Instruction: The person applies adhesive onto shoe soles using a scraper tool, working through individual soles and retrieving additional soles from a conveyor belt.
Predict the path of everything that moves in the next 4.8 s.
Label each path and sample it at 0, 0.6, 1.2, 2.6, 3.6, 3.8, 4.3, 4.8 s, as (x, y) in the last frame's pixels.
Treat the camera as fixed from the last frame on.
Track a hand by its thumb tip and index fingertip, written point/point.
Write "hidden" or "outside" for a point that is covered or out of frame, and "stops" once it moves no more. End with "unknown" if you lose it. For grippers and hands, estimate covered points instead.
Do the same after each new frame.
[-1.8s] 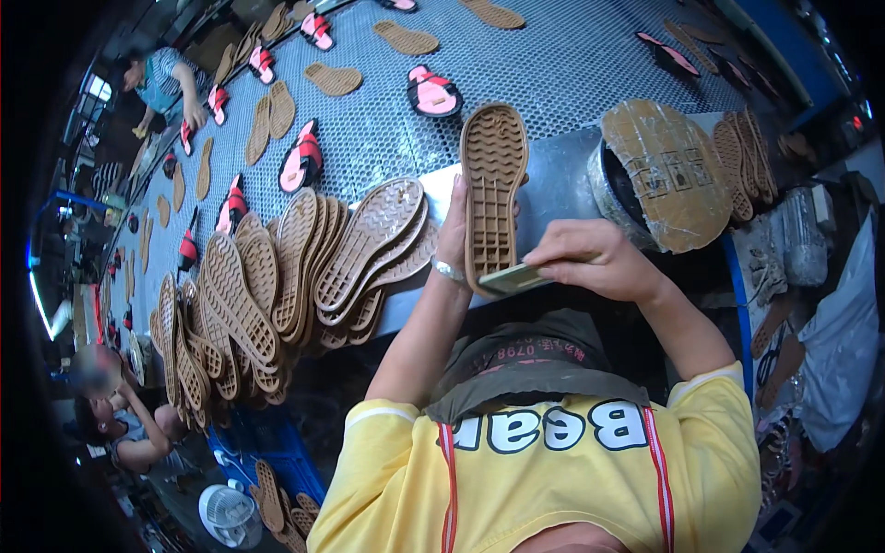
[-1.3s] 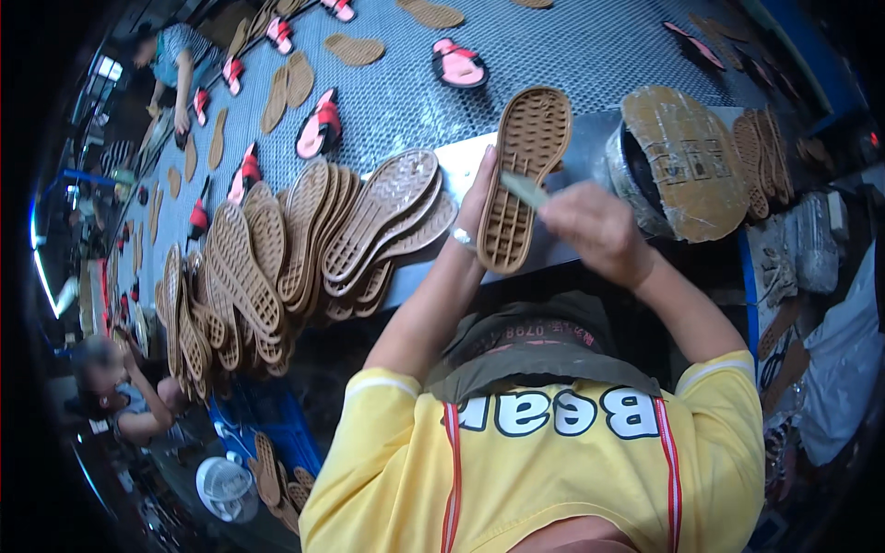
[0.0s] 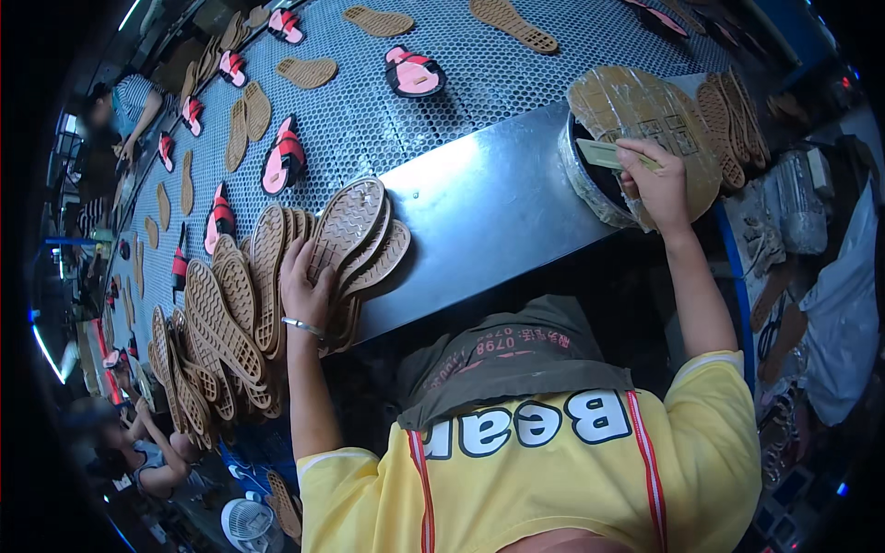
pale green scraper brush: (613, 156) (621, 173) (569, 160) (472, 226) (434, 288) (423, 295) (497, 201) (610, 176)
tan rubber shoe sole: (340, 235) (330, 238) (328, 257) (426, 240) (411, 211) (410, 214) (425, 242) (396, 264)
left hand: (326, 264)/(311, 236) (333, 266)/(317, 234) (335, 202)/(381, 192) (414, 196)/(463, 196) (409, 150)/(460, 150) (409, 150)/(462, 150) (429, 172)/(480, 183) (381, 208)/(440, 200)
right hand: (623, 153)/(619, 144) (631, 165)/(626, 156) (601, 156)/(587, 151) (488, 219)/(476, 211) (453, 292)/(437, 280) (457, 301)/(434, 296) (530, 201)/(511, 199) (620, 173)/(615, 160)

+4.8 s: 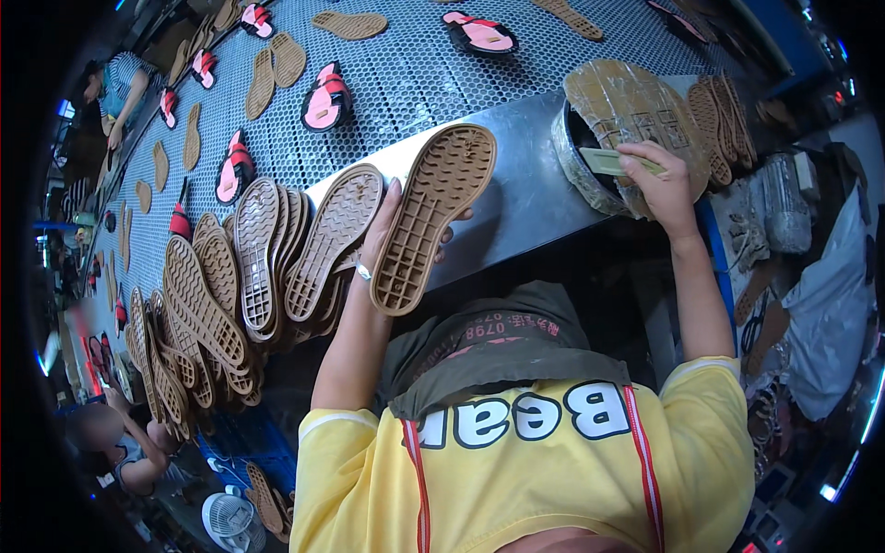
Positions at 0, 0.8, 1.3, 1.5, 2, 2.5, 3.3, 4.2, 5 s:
pale green scraper brush: (615, 163) (556, 159) (526, 146) (529, 157) (483, 188) (477, 247) (445, 267) (487, 159) (468, 198)
tan rubber shoe sole: (430, 217) (451, 232) (447, 240) (449, 235) (454, 176) (441, 171) (447, 164) (452, 197) (456, 213)
left hand: (390, 179)/(449, 175) (408, 198)/(469, 193) (398, 214)/(462, 205) (398, 211)/(463, 198) (411, 159)/(452, 153) (389, 150)/(448, 135) (401, 140)/(454, 128) (405, 175)/(458, 162) (406, 198)/(461, 192)
right hand: (625, 160)/(620, 149) (575, 163)/(565, 149) (541, 148)/(529, 134) (539, 152)/(533, 142) (496, 175)/(495, 177) (504, 243)/(484, 230) (487, 278)/(466, 272) (516, 184)/(504, 166) (511, 212)/(496, 200)

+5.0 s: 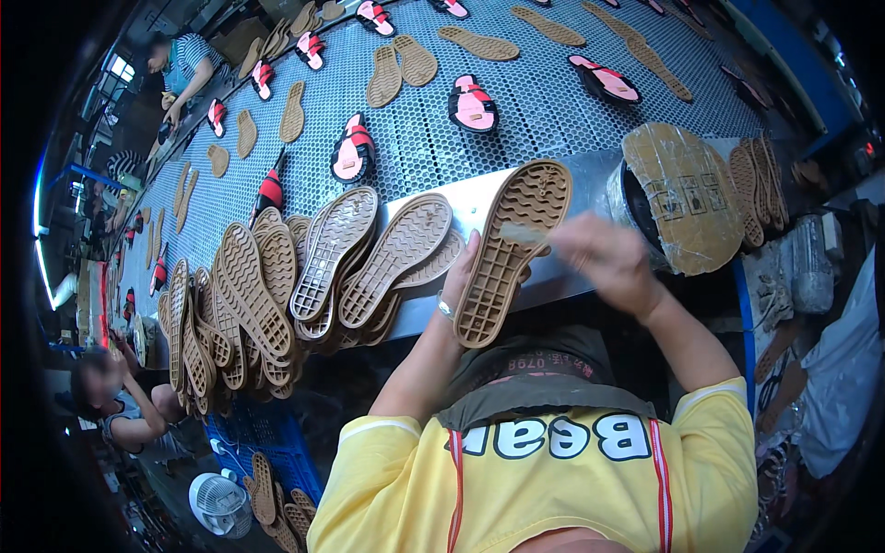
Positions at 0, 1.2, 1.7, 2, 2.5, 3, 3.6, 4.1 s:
pale green scraper brush: (532, 236) (701, 222) (716, 202) (715, 188) (712, 197) (677, 213) (669, 216) (659, 215)
tan rubber shoe sole: (510, 250) (580, 80) stops
tan rubber shoe sole: (415, 61) (415, 61) (446, 13) (441, 27) (447, 27) (465, 116) (523, 226) (518, 228)
tan rubber shoe sole: (384, 76) (384, 76) (384, 76) (395, 57) (411, 49) (471, 170) (478, 183) (466, 195)
left hand: (470, 229)/(520, 231) (453, 86)/(452, 88) (436, 73)/(416, 78) (403, 77)/(392, 80) (400, 71)/(385, 71) (417, 64)/(417, 52) (486, 247)/(459, 213) (478, 225)/(488, 208)
right hand: (568, 253)/(557, 241) (722, 230)/(714, 216) (738, 209)/(731, 197) (738, 194)/(730, 179) (731, 203)/(725, 190) (688, 213)/(683, 203) (680, 211)/(675, 204) (682, 210)/(673, 204)

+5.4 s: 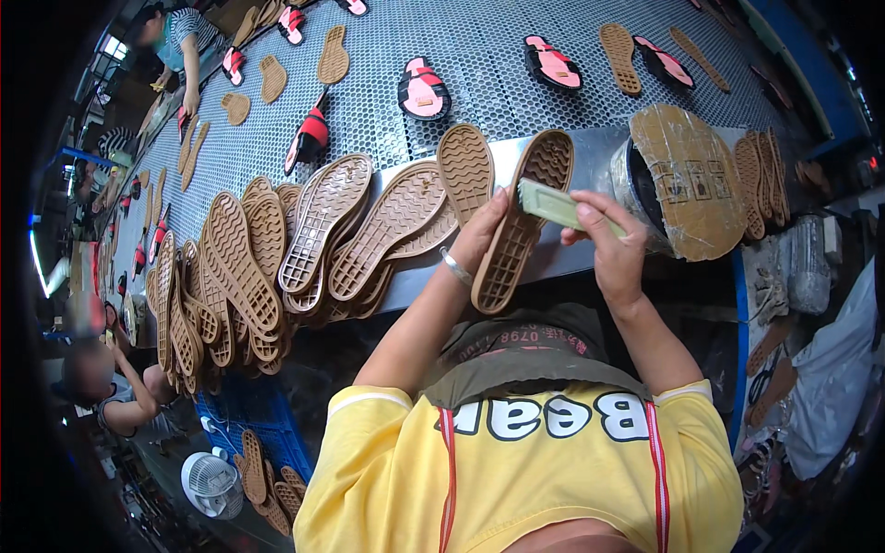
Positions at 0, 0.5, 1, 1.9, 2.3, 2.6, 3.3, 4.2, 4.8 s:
pale green scraper brush: (560, 207) (523, 254) (512, 269) (637, 173) (664, 206) (666, 207) (599, 193) (591, 177) (565, 266)
tan rubber shoe sole: (523, 223) (516, 188) (522, 189) (522, 212) (501, 222) (502, 228) (513, 251) (528, 213) (510, 185)
left hand: (501, 189)/(535, 191) (494, 146)/(535, 154) (509, 140)/(547, 151) (507, 157)/(548, 186) (474, 169)/(530, 179) (478, 180)/(529, 187) (479, 207)/(533, 213) (492, 179)/(542, 183) (473, 146)/(526, 144)
right hand: (584, 207)/(571, 196) (540, 256)/(530, 243) (535, 273)/(523, 260) (652, 194)/(645, 183) (673, 204)/(670, 194) (675, 201)/(670, 192) (613, 202)/(606, 187) (601, 171)/(598, 166) (578, 267)/(569, 254)

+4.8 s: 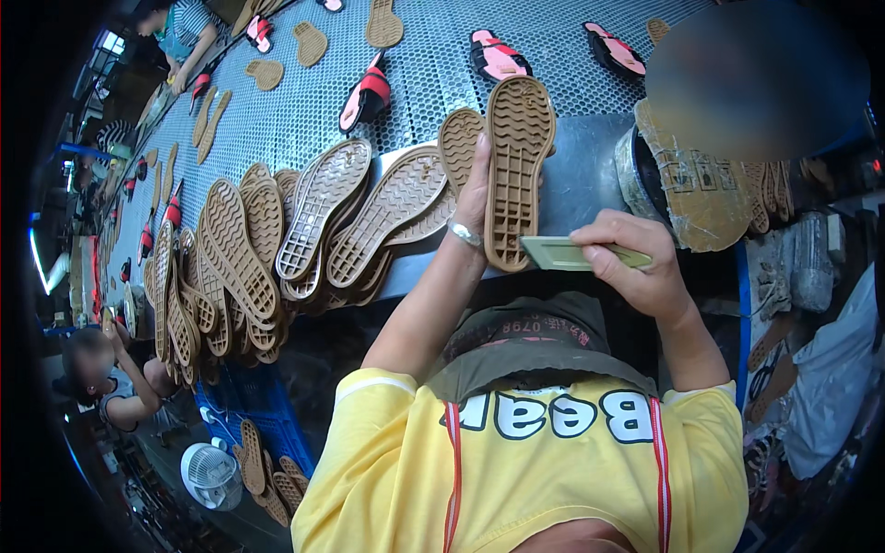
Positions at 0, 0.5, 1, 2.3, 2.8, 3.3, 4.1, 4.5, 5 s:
pale green scraper brush: (574, 254) (588, 128) (543, 234) (670, 193) (621, 186) (617, 178) (531, 241) (519, 264) (554, 227)
tan rubber shoe sole: (516, 171) (552, 202) (539, 183) (596, 19) stops
tan rubber shoe sole: (462, 152) (462, 152) (462, 152) (473, 157) (531, 230) (531, 237) (517, 183) (523, 177) (538, 194)
left hand: (479, 130)/(532, 130) (493, 158)/(549, 168) (502, 138)/(551, 144) (477, 188)/(444, 142) (501, 195)/(545, 203) (513, 221)/(545, 206) (493, 141)/(538, 156) (506, 129)/(549, 146) (533, 145)/(566, 165)
right hand: (586, 255)/(578, 242) (610, 145)/(607, 127) (573, 219)/(564, 214) (682, 189)/(678, 182) (652, 185)/(639, 177) (637, 173)/(626, 164) (547, 243)/(540, 231) (537, 270)/(531, 256) (591, 230)/(580, 227)

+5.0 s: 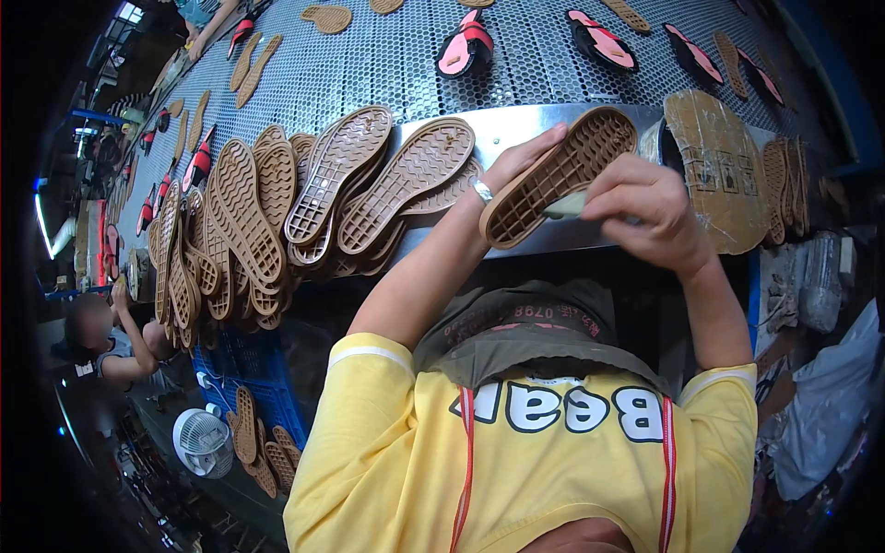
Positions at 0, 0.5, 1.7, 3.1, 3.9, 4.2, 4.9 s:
pale green scraper brush: (574, 207) (638, 143) (589, 244) (599, 154) (718, 193) (746, 197) (739, 149)
tan rubber shoe sole: (557, 176) (534, 208) (522, 150) (563, 169) (596, 37) stops
tan rubber shoe sole: (387, 4) (387, 4) (387, 4) (387, 4) (387, 4) outside outside
tan rubber shoe sole: (328, 18) (328, 18) (328, 18) (328, 18) (328, 18) (328, 18) outside
left hand: (557, 124)/(590, 148) (511, 151)/(571, 173) (498, 110)/(549, 117) (551, 115)/(592, 133) (462, 31)/(439, 23) outside (368, 17)/(352, 20)
right hand: (612, 215)/(600, 211) (657, 155)/(650, 139) (598, 244)/(595, 237) (633, 177)/(632, 164) (739, 203)/(734, 191) (765, 205)/(762, 196) (764, 156)/(762, 148)

